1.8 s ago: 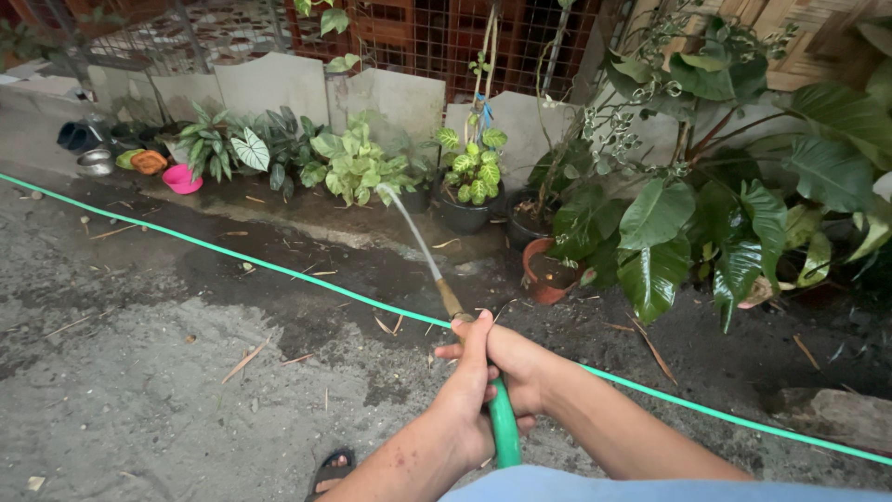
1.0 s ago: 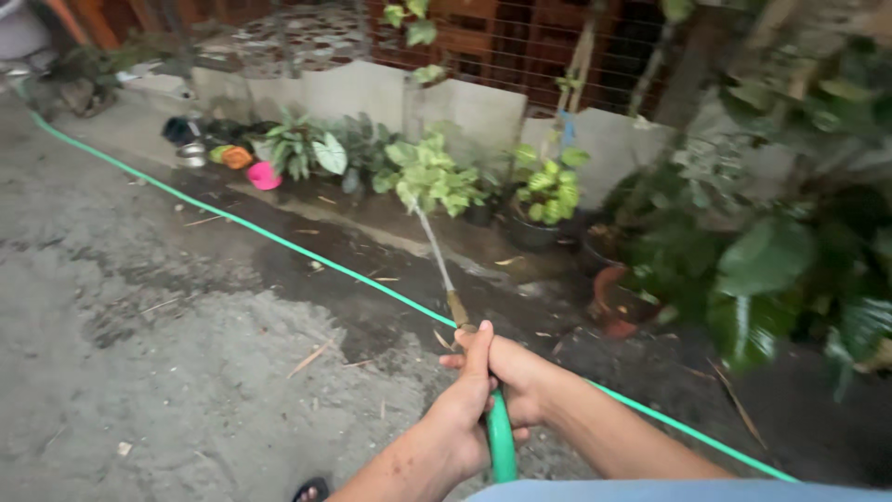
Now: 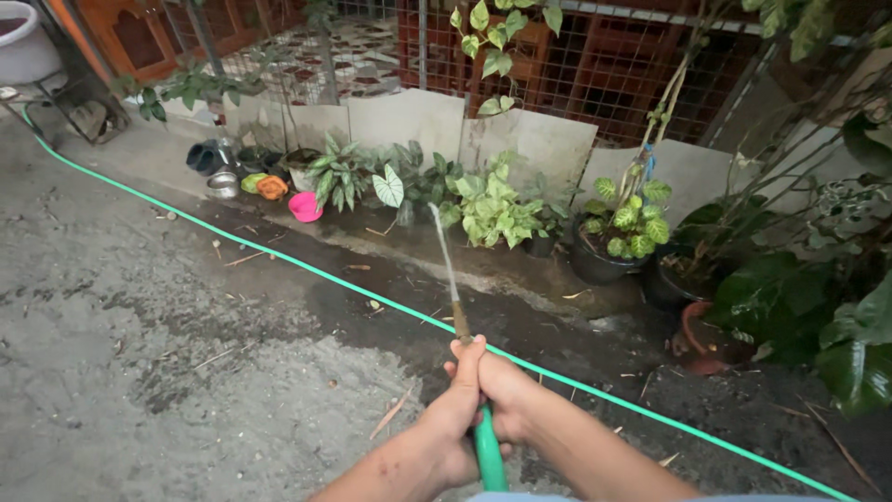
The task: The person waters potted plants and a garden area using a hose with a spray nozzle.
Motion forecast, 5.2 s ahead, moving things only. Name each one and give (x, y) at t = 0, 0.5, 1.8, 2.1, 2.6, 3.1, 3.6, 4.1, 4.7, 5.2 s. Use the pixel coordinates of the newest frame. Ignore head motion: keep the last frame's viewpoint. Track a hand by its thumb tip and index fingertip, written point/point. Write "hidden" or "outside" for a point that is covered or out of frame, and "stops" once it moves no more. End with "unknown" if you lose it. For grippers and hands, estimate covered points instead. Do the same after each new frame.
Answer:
green garden hose with brass spray nozzle: (463, 330) (458, 340) (466, 351) (479, 352) (489, 341) (492, 340) (490, 345) (502, 347) (498, 349) (492, 351)
left hand: (473, 338)/(502, 393) (467, 346)/(497, 395) (476, 363)/(502, 421) (483, 373)/(501, 431) (483, 392)/(522, 464) (475, 376)/(516, 453) (495, 382)/(517, 431) (506, 369)/(523, 418) (505, 373)/(514, 424) (499, 374)/(510, 422)
right hand: (455, 341)/(453, 364) (451, 349)/(448, 378) (459, 362)/(451, 391) (471, 361)/(466, 393) (482, 352)/(471, 389) (498, 351)/(496, 398) (496, 356)/(495, 393) (508, 359)/(514, 396) (502, 360)/(510, 400) (497, 361)/(507, 403)

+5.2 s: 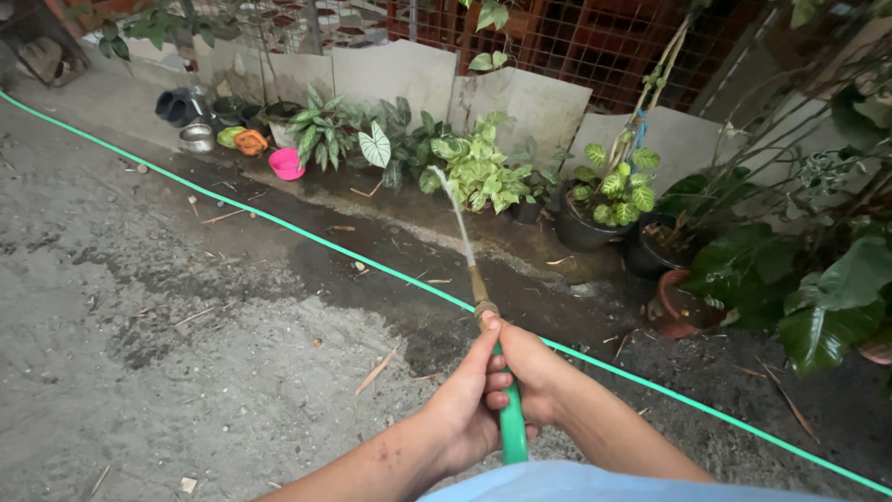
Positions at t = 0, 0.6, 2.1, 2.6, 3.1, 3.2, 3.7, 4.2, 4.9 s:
green garden hose with brass spray nozzle: (482, 301) (481, 300) (466, 293) (419, 291) (364, 256) (359, 250) (283, 231) (239, 207) (222, 205)
left hand: (489, 323)/(497, 369) (487, 323)/(497, 365) (465, 319)/(495, 369) (397, 317)/(426, 366) (338, 276)/(366, 323) (330, 266)/(357, 309) (250, 243)/(267, 281) (191, 211)/(196, 251) (180, 217)/(175, 260)
right hand: (486, 312)/(496, 351) (484, 310)/(491, 347) (469, 303)/(466, 344) (420, 297)/(394, 334) (367, 264)/(339, 306) (362, 260)/(328, 297) (282, 240)/(251, 269) (240, 221)/(207, 242) (223, 217)/(193, 241)

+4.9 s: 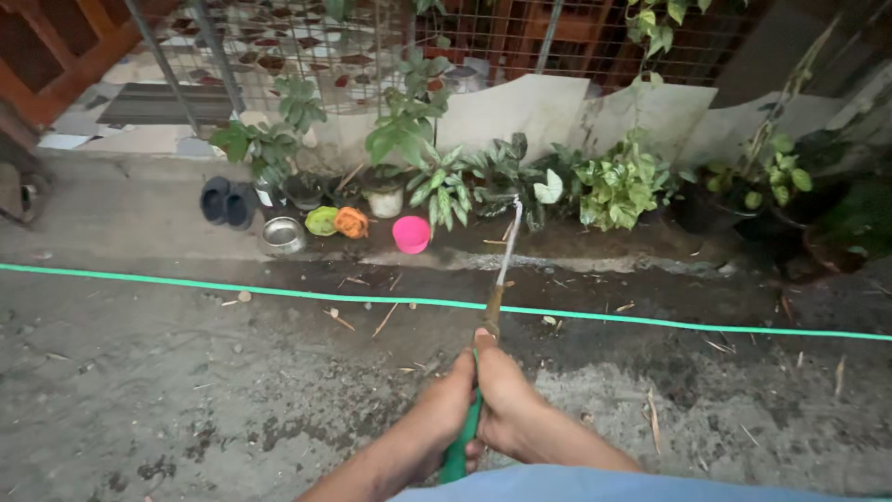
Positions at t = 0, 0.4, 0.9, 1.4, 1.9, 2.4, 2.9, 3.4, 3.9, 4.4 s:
green garden hose with brass spray nozzle: (491, 319) (510, 316) (513, 319) (510, 321) (511, 321) (511, 323) (509, 324) (506, 324) (494, 322) (491, 321)
left hand: (466, 349)/(487, 403) (488, 347)/(509, 390) (496, 350)/(518, 394) (494, 351)/(516, 393) (495, 349)/(513, 392) (495, 349)/(514, 393) (496, 350)/(514, 391) (498, 351)/(516, 394) (490, 350)/(506, 388) (484, 351)/(501, 387)
right hand: (484, 330)/(450, 366) (502, 326)/(473, 366) (506, 331)/(487, 371) (504, 331)/(486, 371) (505, 330)/(488, 369) (505, 330)/(487, 372) (503, 329)/(492, 371) (501, 331)/(499, 373) (490, 327)/(494, 373) (488, 329)/(486, 375)

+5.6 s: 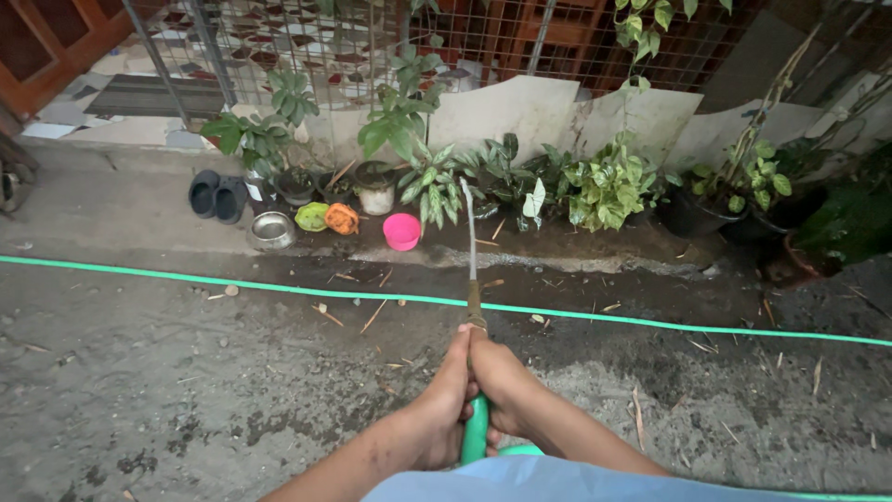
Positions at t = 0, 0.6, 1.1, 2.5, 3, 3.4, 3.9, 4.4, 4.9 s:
right hand: (472, 329)/(458, 371) (458, 331)/(459, 368) (462, 337)/(462, 367) (463, 346)/(458, 372) (461, 346)/(457, 370) (463, 347)/(458, 370) (464, 350)/(463, 373) (460, 344)/(462, 372) (458, 339)/(461, 372)

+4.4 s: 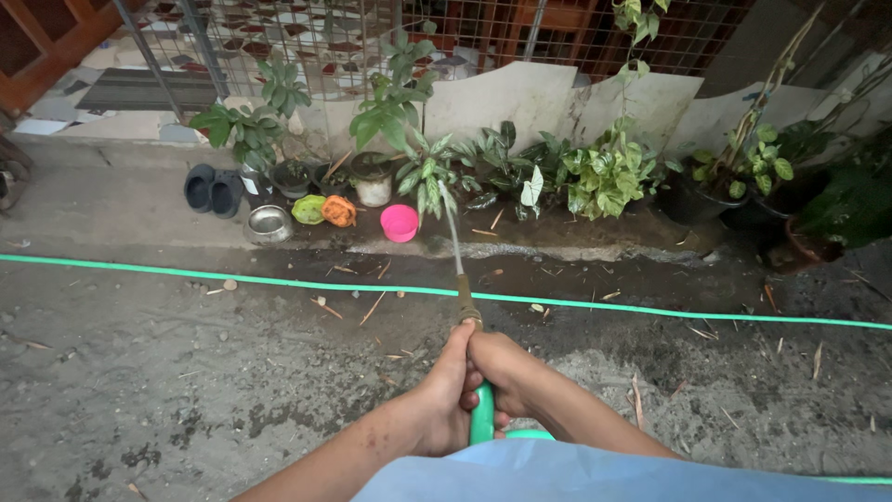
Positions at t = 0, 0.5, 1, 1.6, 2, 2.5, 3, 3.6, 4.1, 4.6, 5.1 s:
left hand: (467, 321)/(479, 378) (469, 322)/(484, 376) (468, 320)/(482, 376) (468, 320)/(480, 377) (467, 319)/(481, 377) (468, 318)/(485, 375) (455, 319)/(472, 371) (451, 320)/(461, 373) stops

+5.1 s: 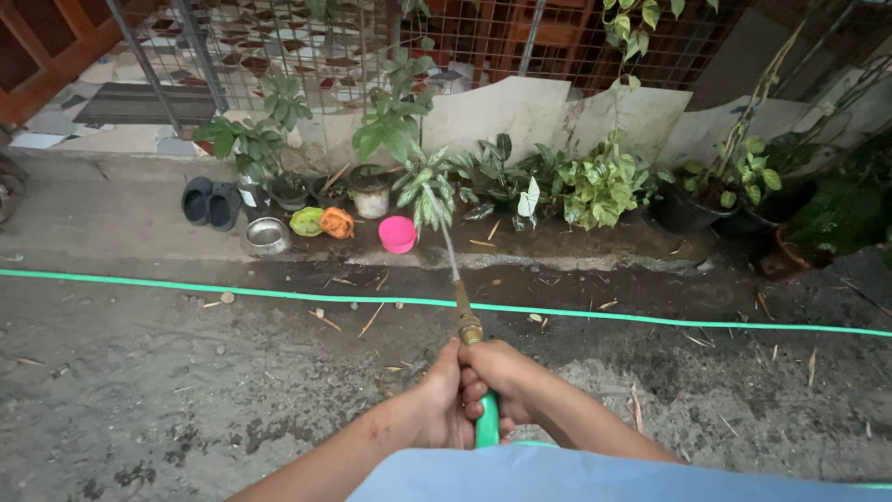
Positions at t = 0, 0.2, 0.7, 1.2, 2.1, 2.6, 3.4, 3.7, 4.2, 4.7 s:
green garden hose with brass spray nozzle: (467, 319) (470, 321) (466, 324) (438, 326) (423, 324) (421, 320) stops
left hand: (453, 340)/(466, 386) (455, 342)/(469, 388) (450, 344)/(469, 390) (432, 348)/(450, 389) (417, 350)/(455, 385) stops
right hand: (459, 354)/(470, 370) (459, 356)/(470, 372) (458, 362)/(467, 374) (438, 370)/(447, 380) (423, 363)/(435, 379) (422, 359)/(434, 375) stops

